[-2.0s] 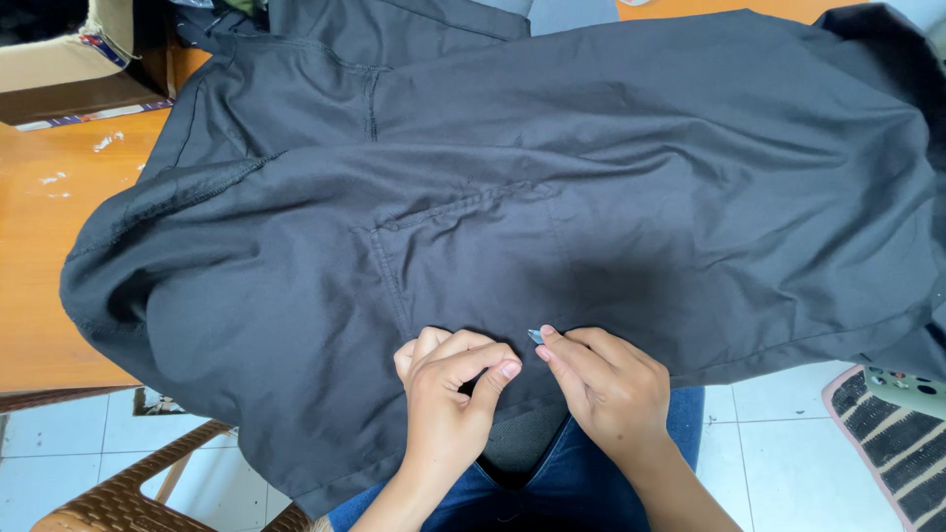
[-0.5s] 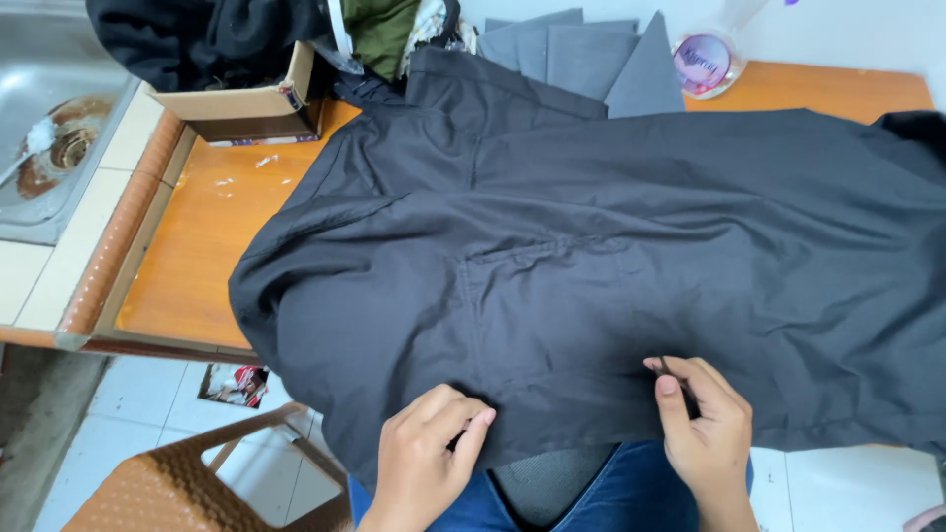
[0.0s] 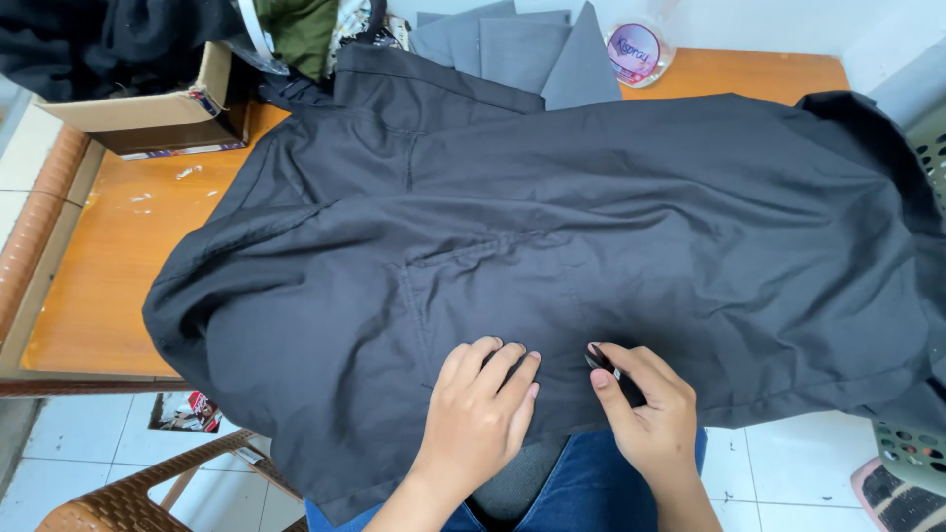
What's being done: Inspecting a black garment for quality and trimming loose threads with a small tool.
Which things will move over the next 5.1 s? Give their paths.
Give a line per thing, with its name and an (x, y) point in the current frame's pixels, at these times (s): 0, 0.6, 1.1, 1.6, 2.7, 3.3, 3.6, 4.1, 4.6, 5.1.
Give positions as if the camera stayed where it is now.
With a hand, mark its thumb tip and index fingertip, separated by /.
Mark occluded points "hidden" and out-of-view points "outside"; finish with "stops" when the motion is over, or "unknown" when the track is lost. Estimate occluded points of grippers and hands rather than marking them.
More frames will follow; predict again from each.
black short-sleeved shirt: (544, 248) (545, 254) (543, 253) (536, 269) (572, 271) (572, 279) (566, 276) (568, 276) (560, 277) (541, 291)
small black thread snips: (613, 372) (621, 383) (636, 415) (632, 410) (590, 422) (582, 417) (583, 418) (586, 418) (625, 418) (592, 447)
left hand: (533, 385)/(536, 363) (538, 469)/(533, 417) (531, 465)/(513, 399) (533, 435)/(534, 390) (567, 426)/(538, 376) (570, 424)/(548, 381) (568, 425)/(545, 385) (568, 427)/(543, 386) (561, 437)/(541, 391) (503, 473)/(501, 419)
right hand: (596, 370)/(595, 350) (606, 372)/(597, 363) (642, 398)/(612, 383) (641, 390)/(611, 379) (586, 429)/(596, 420) (580, 426)/(590, 417) (583, 425)/(592, 415) (592, 423)/(598, 421) (590, 405)/(598, 384) (563, 432)/(583, 404)

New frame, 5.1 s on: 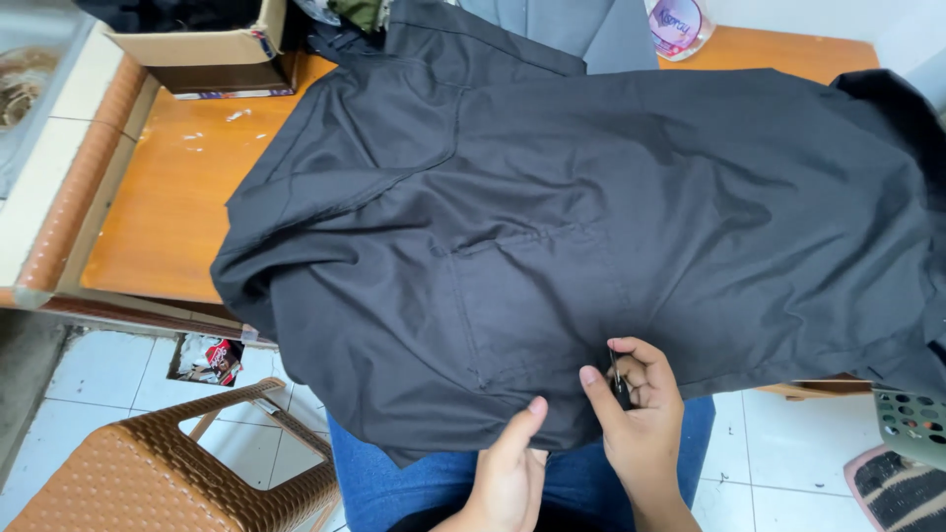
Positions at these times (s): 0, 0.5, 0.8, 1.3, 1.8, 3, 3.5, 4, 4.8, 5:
black short-sleeved shirt: (581, 238) (579, 275) (586, 290) (578, 298) (569, 295) (563, 295) (565, 292) (575, 294) stops
small black thread snips: (621, 384) (651, 443) (591, 500) outside (589, 528) (558, 498) (558, 465) (519, 464) (512, 456) (513, 456)
left hand: (538, 401)/(533, 358) (485, 445)/(508, 398) (487, 473)/(501, 409) (490, 476)/(512, 429) (486, 474)/(502, 440) (487, 477)/(505, 449) (491, 483)/(501, 476) (507, 499)/(515, 478) stops
right hand: (593, 371)/(613, 346) (612, 413)/(618, 404) (544, 474)/(557, 432) (564, 507)/(559, 504) (551, 503)/(543, 491) (518, 480)/(511, 484) (544, 471)/(545, 439) (512, 473)/(517, 444) (509, 468)/(512, 444) (509, 465)/(510, 444)

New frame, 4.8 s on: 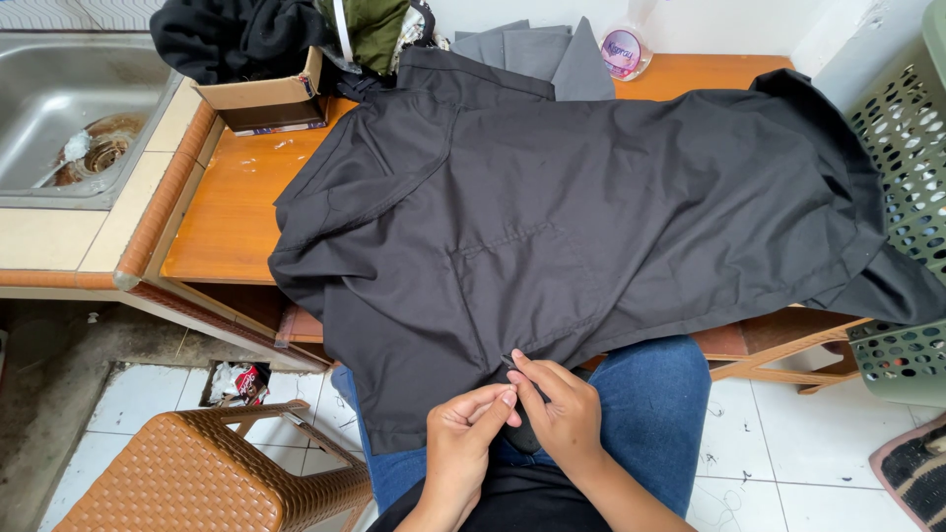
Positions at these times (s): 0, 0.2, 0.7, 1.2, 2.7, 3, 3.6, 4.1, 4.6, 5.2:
small black thread snips: (516, 366) (516, 366) (569, 370) (544, 387) (527, 396) (533, 389) stops
left hand: (511, 395)/(520, 384) (512, 397)/(521, 386) (338, 386)/(349, 390) (460, 386)/(453, 375) (491, 369)/(493, 376) (492, 370)/(493, 377) (494, 371)/(495, 383) (493, 372)/(494, 385) (499, 373)/(495, 368) (507, 370)/(510, 372)
right hand: (514, 377)/(515, 356) (514, 374)/(513, 356) (555, 369)/(563, 347) (528, 385)/(536, 363) (511, 399)/(519, 378) (517, 393)/(525, 375) stops

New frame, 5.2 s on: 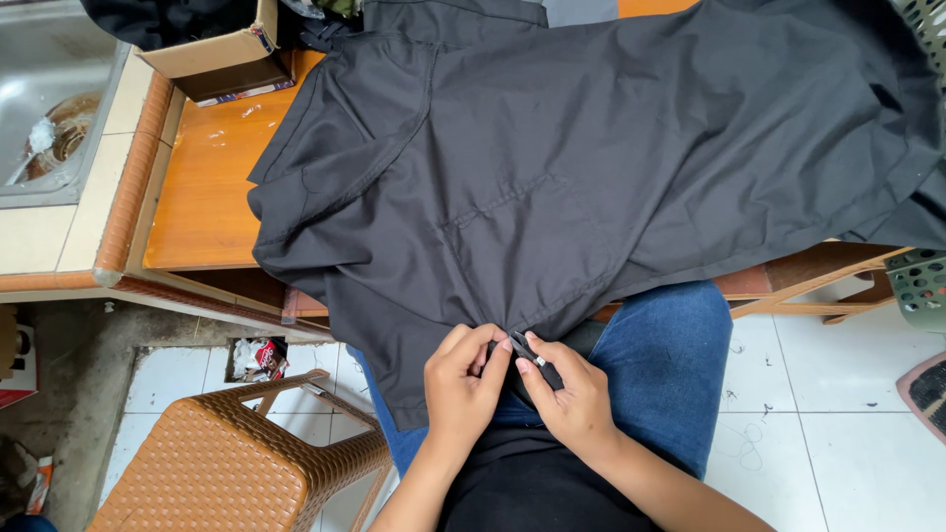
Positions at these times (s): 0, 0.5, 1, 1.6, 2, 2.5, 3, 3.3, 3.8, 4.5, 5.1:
left hand: (504, 341)/(507, 343) (504, 345)/(506, 350) (506, 346)/(507, 351) (483, 345)/(483, 344) (485, 349)/(487, 354) (491, 352)/(492, 361) (460, 353)/(475, 360) (482, 351)/(488, 353) stops
right hand: (524, 364)/(530, 343) (523, 364)/(525, 341) (523, 364)/(523, 340) (527, 362)/(529, 342) (511, 371)/(511, 347) (510, 369)/(508, 347) (513, 368)/(515, 346) stops

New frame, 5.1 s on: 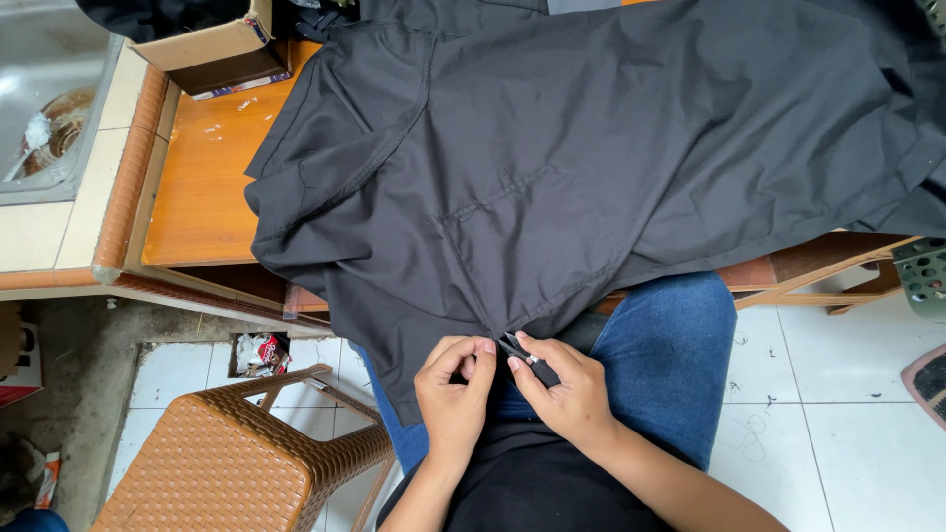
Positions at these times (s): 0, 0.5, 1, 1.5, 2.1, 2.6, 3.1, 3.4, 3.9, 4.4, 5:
right hand: (517, 359)/(519, 339) (518, 361)/(520, 341) (518, 358)/(520, 338) (517, 357)/(519, 336) (520, 357)/(525, 337) (522, 357)/(527, 338) (520, 359)/(523, 337) (516, 358)/(518, 337) (517, 358)/(515, 343) (515, 359)/(516, 338) (531, 354)/(539, 333)

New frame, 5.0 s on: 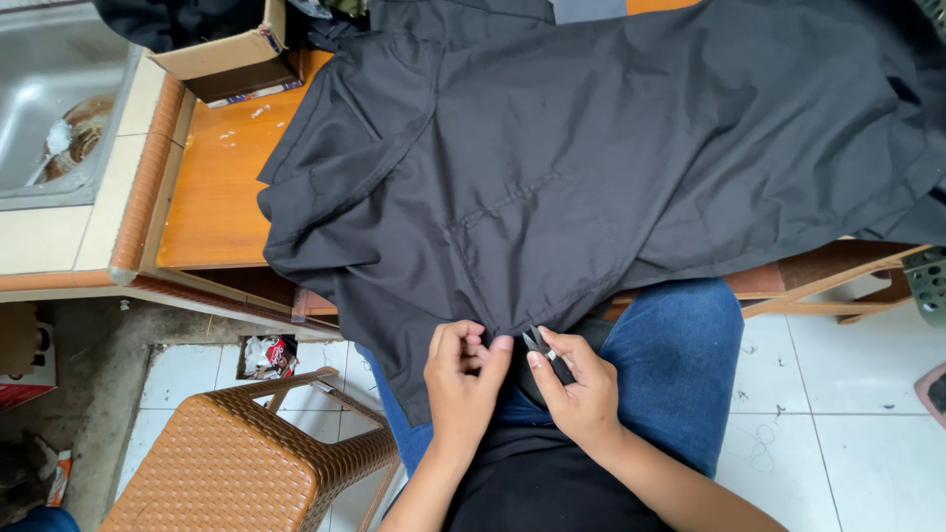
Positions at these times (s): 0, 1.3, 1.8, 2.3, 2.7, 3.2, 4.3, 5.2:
left hand: (501, 340)/(487, 338) (513, 343)/(519, 340) stops

